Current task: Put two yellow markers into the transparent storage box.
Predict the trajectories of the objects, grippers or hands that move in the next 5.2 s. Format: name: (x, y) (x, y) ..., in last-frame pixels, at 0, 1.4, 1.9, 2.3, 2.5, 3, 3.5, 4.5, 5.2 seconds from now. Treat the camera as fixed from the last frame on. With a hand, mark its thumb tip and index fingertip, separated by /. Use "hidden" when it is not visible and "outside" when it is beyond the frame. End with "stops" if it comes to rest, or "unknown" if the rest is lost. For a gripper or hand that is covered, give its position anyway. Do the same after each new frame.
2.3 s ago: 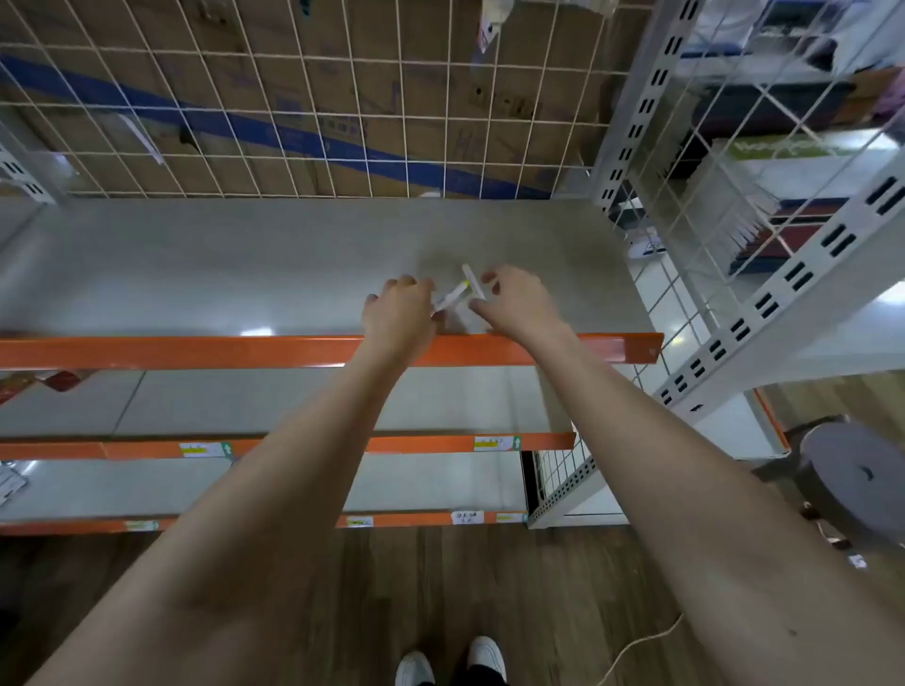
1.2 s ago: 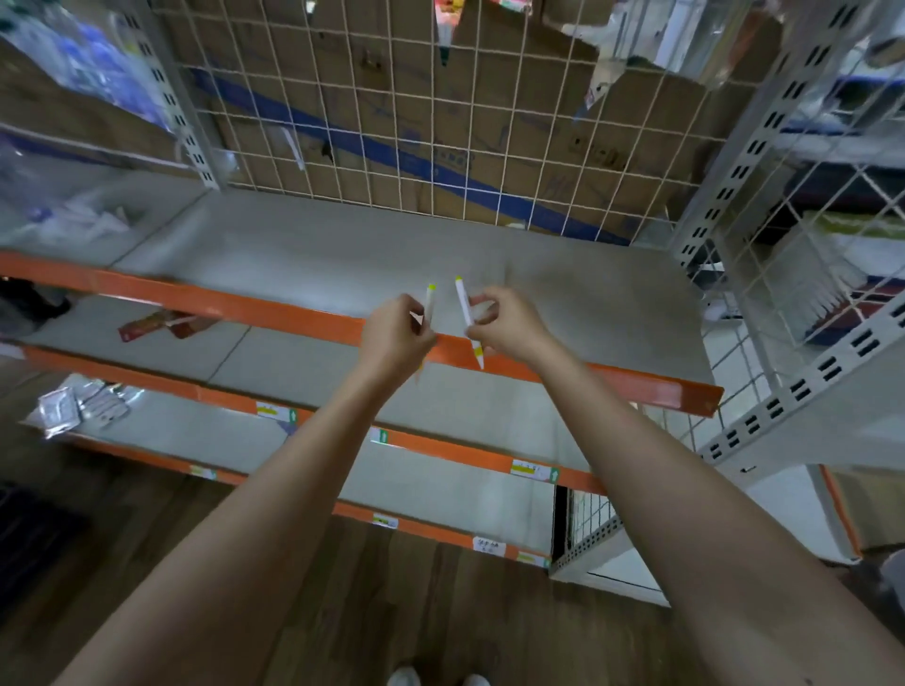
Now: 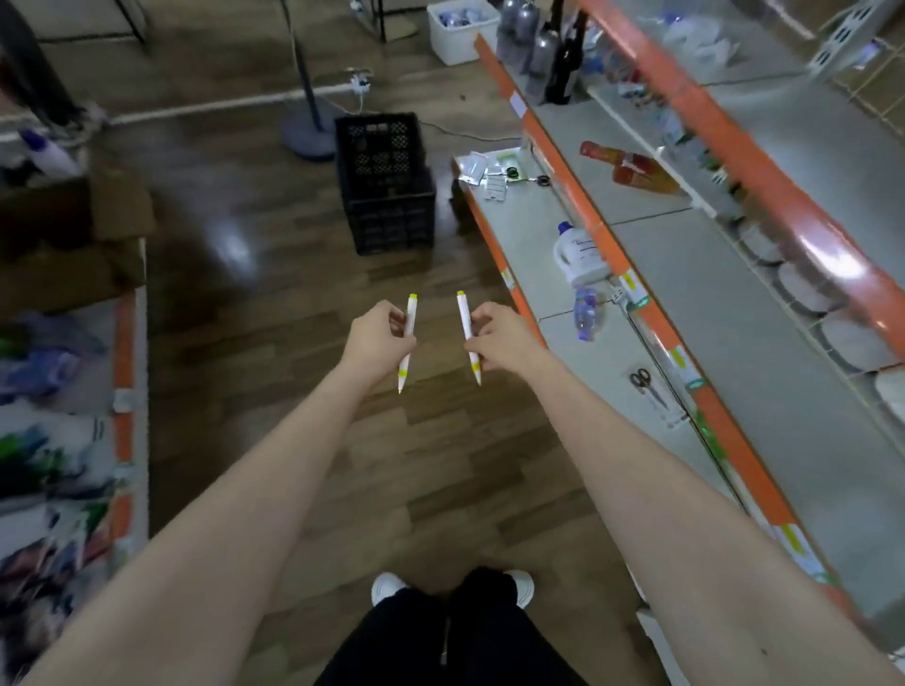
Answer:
white marker with yellow ends: (407, 341) (24, 232) outside outside outside outside outside hidden hidden
white marker with yellow ends: (468, 337) (94, 199) outside outside outside outside outside outside hidden
left hand: (407, 337)/(403, 322) (22, 224)/outside outside outside outside outside outside unknown
right hand: (469, 345)/(470, 327) (104, 207)/(91, 194) outside outside outside outside outside outside unknown

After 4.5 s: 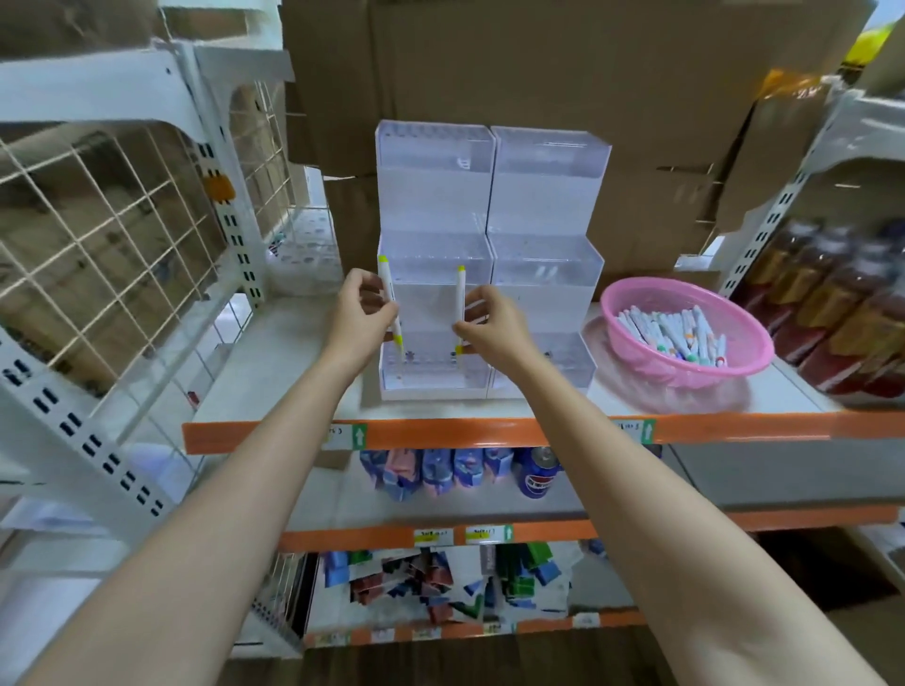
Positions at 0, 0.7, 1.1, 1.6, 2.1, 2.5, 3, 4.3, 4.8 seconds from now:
white marker with yellow ends: (392, 304) (372, 289) (373, 293) (390, 303) (394, 315) (391, 321) (392, 326) stops
white marker with yellow ends: (461, 308) (429, 282) (418, 286) (421, 295) (414, 301) (407, 306) (407, 320) (407, 322) (406, 329)
left hand: (392, 304)/(384, 290) (378, 292)/(366, 279) (380, 301)/(367, 287) (393, 311)/(385, 301) (395, 324)/(389, 316) (389, 325)/(385, 318) (388, 330)/(388, 326) (390, 314)/(381, 313) (395, 342)/(379, 336)
right hand: (460, 327)/(465, 313) (423, 292)/(428, 283) (400, 294)/(414, 294) (410, 299)/(422, 297) (406, 308)/(419, 307) (404, 313)/(414, 316) (405, 327)/(410, 328) (405, 304)/(410, 318) (406, 313)/(410, 327)

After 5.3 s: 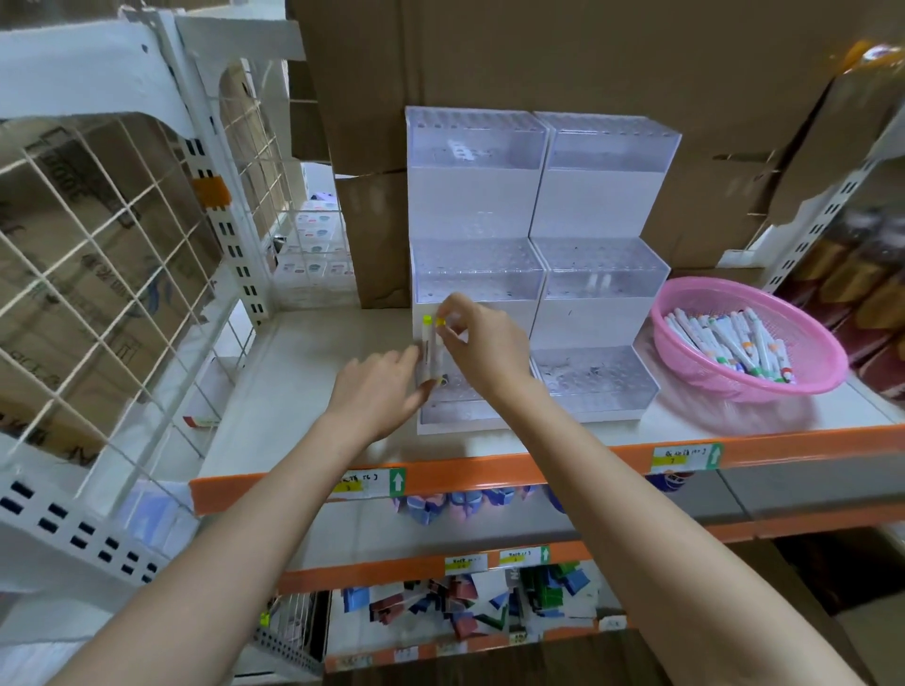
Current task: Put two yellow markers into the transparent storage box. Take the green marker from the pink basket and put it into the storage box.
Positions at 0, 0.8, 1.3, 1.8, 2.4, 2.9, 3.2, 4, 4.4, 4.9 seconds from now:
white marker with pale pink ends: hidden hidden hidden hidden hidden (707, 307) (723, 300) (617, 311) (509, 321) (465, 320)
white marker with green ends: hidden hidden hidden hidden hidden (733, 315) (745, 306) (647, 320) (544, 322) (495, 324)
left hand: (436, 376)/(417, 350) (540, 425)/(532, 376) (701, 385)/(687, 347) (715, 340)/(697, 341) (721, 344)/(702, 327) (718, 324)/(700, 319) (732, 314)/(725, 263) (619, 313)/(626, 261) (515, 324)/(513, 273) (472, 303)/(465, 282)
right hand: (444, 321)/(440, 316) (556, 411)/(569, 367) (704, 371)/(706, 338) (741, 340)/(735, 330) (733, 341)/(731, 335) (740, 327)/(731, 316) (746, 311)/(745, 293) (643, 308)/(650, 264) (541, 318)/(542, 273) (491, 313)/(499, 285)

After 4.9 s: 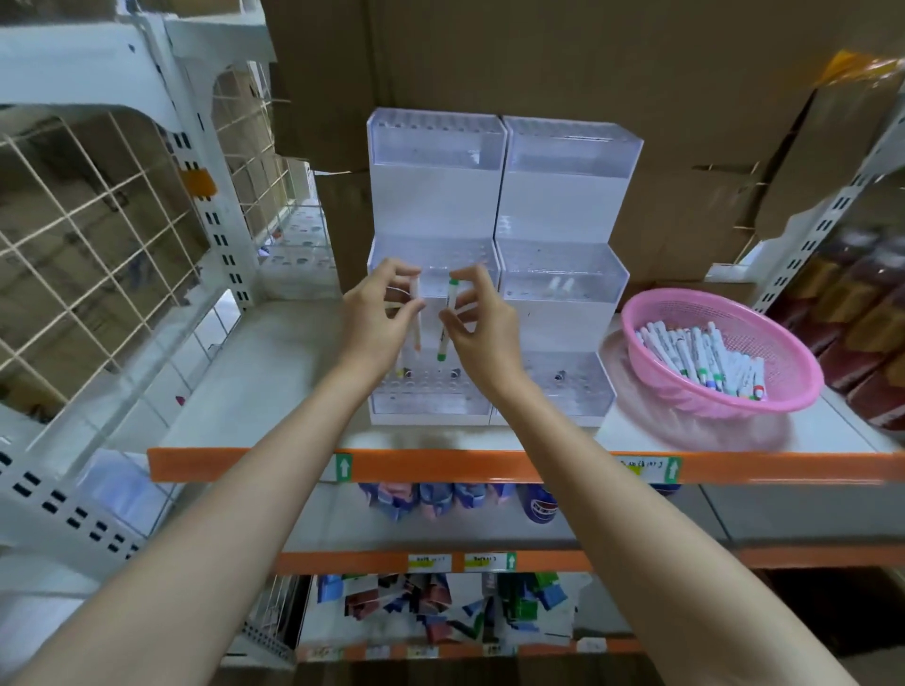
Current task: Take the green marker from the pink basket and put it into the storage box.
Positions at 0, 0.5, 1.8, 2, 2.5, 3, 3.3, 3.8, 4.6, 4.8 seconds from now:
white marker with pale pink ends: (416, 314) (406, 309) (413, 343) (412, 343) (405, 347) (405, 348) (409, 347) stops
white marker with green ends: (447, 320) (428, 304) (427, 325) (428, 327) (421, 345) (420, 349) (423, 347) stops
left hand: (423, 298)/(416, 276) (413, 298)/(408, 276) (412, 322)/(407, 320) (408, 321)/(408, 314) (390, 328)/(404, 315) (389, 336)/(403, 320) (426, 358)/(430, 321) (582, 374)/(580, 333) (664, 347)/(662, 348) (673, 360)/(663, 354)
right hand: (443, 308)/(451, 281) (427, 294)/(433, 272) (432, 303)/(434, 295) (430, 305)/(433, 296) (427, 320)/(430, 315) (426, 316)/(426, 314) (453, 339)/(449, 307) (605, 365)/(614, 326) (722, 346)/(719, 349) (695, 347)/(707, 346)

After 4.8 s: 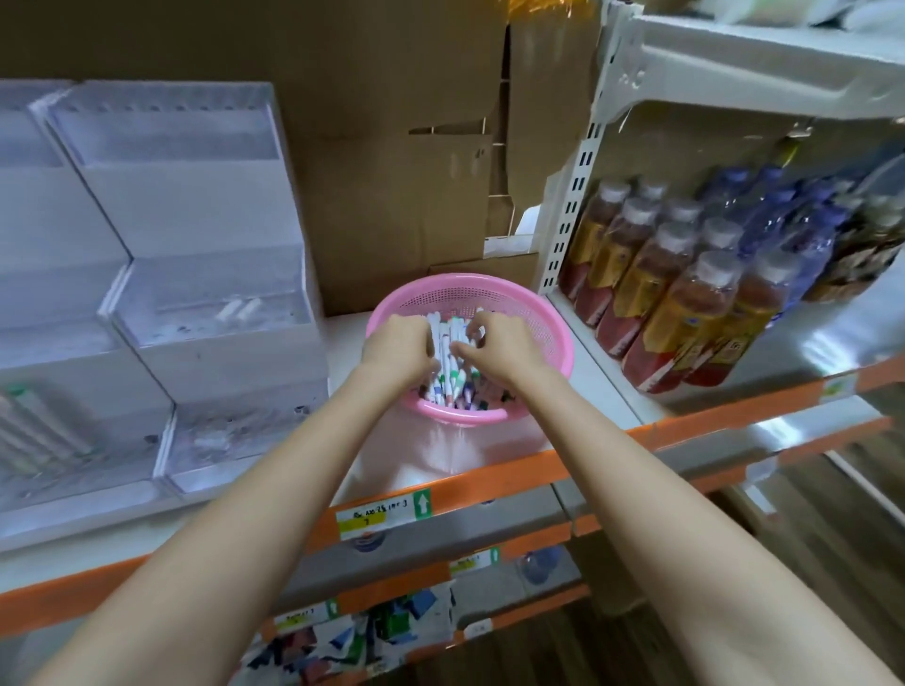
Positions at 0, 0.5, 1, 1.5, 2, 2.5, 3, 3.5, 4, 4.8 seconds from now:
white marker with green ends: hidden hidden hidden (435, 324) (389, 302) (177, 346) (9, 371) (25, 379) (45, 395) (66, 408)
white marker with pale green ends: hidden hidden (485, 322) (464, 321) (414, 312) (226, 333) (66, 367) (55, 372) (61, 374) (73, 386)
left hand: (432, 364)/(424, 358) (459, 343)/(446, 317) (446, 360)/(450, 333) (430, 353)/(439, 288) (404, 312)/(387, 249) (186, 332)/(141, 282) (16, 359)/outside (8, 354)/outside (22, 372)/outside (31, 369)/(37, 372)
right hand: (453, 344)/(473, 338) (462, 343)/(461, 309) (488, 352)/(485, 346) (464, 336)/(460, 290) (409, 318)/(411, 256) (220, 334)/(201, 269) (60, 372)/(17, 304) (52, 367)/(14, 321) (49, 376)/(30, 333) (67, 381)/(51, 349)

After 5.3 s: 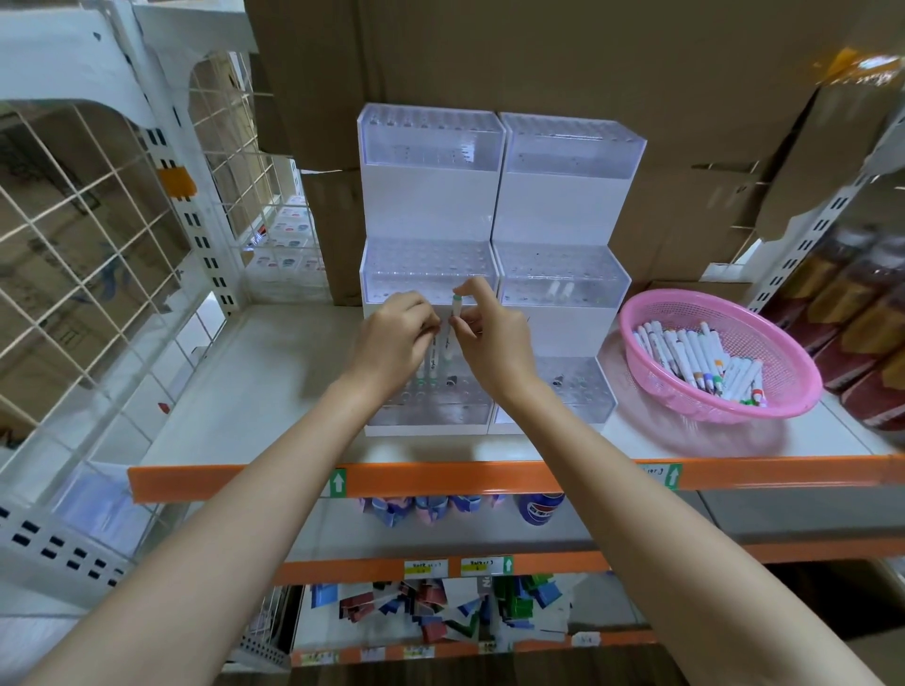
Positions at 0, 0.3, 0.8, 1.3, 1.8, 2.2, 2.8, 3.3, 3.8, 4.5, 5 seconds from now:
white marker with pale green ends: (452, 330) (452, 341) (449, 350) stops
white marker with pale blue ends: hidden hidden hidden hidden hidden hidden hidden hidden hidden (662, 322) (680, 305)
white marker with gray-green ends: hidden hidden hidden hidden hidden hidden hidden hidden (721, 346) (695, 344) (712, 315)
left hand: (427, 327)/(430, 328) (417, 330)/(426, 325) (417, 329)/(428, 322) (408, 335)/(427, 320) (479, 348)/(480, 331) (599, 389)/(597, 361) (686, 355)/(685, 336) (689, 360)/(670, 350) (677, 359)/(674, 348) (659, 339)/(664, 306) (691, 325)/(693, 271)
right hand: (460, 318)/(458, 299) (463, 327)/(459, 308) (458, 337)/(455, 324) (451, 326)/(454, 327) (496, 331)/(498, 308) (628, 352)/(634, 326) (716, 368)/(717, 362) (715, 358)/(700, 353) (713, 365)/(711, 335) (696, 359)/(698, 315) (701, 330)/(719, 279)

